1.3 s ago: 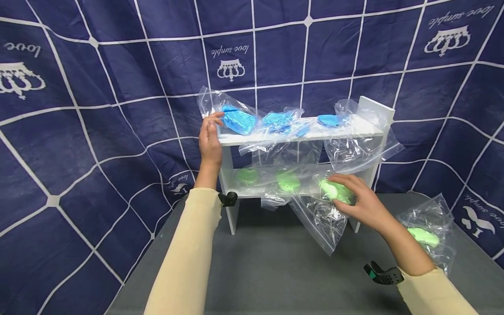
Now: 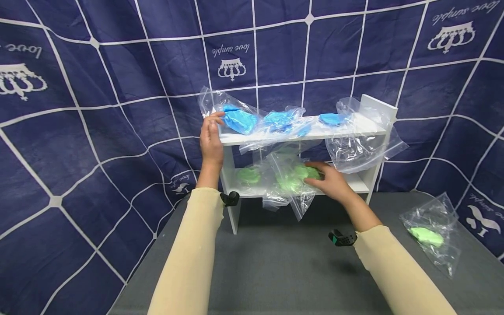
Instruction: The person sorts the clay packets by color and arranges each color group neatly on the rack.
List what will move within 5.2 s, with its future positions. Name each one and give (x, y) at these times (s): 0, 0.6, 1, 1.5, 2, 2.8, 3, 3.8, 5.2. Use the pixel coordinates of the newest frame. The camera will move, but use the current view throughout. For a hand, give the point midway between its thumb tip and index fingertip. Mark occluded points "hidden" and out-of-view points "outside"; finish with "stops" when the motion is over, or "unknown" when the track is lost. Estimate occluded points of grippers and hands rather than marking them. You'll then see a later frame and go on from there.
right hand: (304, 172) (298, 174) (309, 171) (330, 182) (372, 202) (408, 212) (423, 216) (431, 226) (420, 227)

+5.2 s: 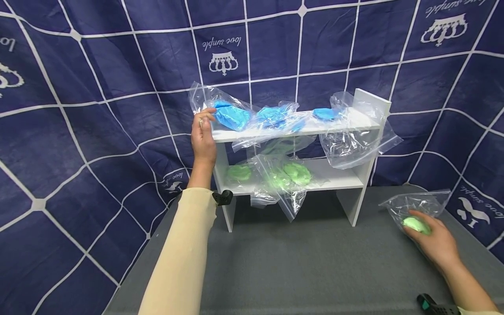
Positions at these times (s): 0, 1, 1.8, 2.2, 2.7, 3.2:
green clay in a clear bag: (417, 225) (383, 208) (344, 181) (336, 173) (334, 171) (330, 172)
right hand: (412, 220) (374, 207) (336, 180) (331, 171) (330, 166) (328, 168)

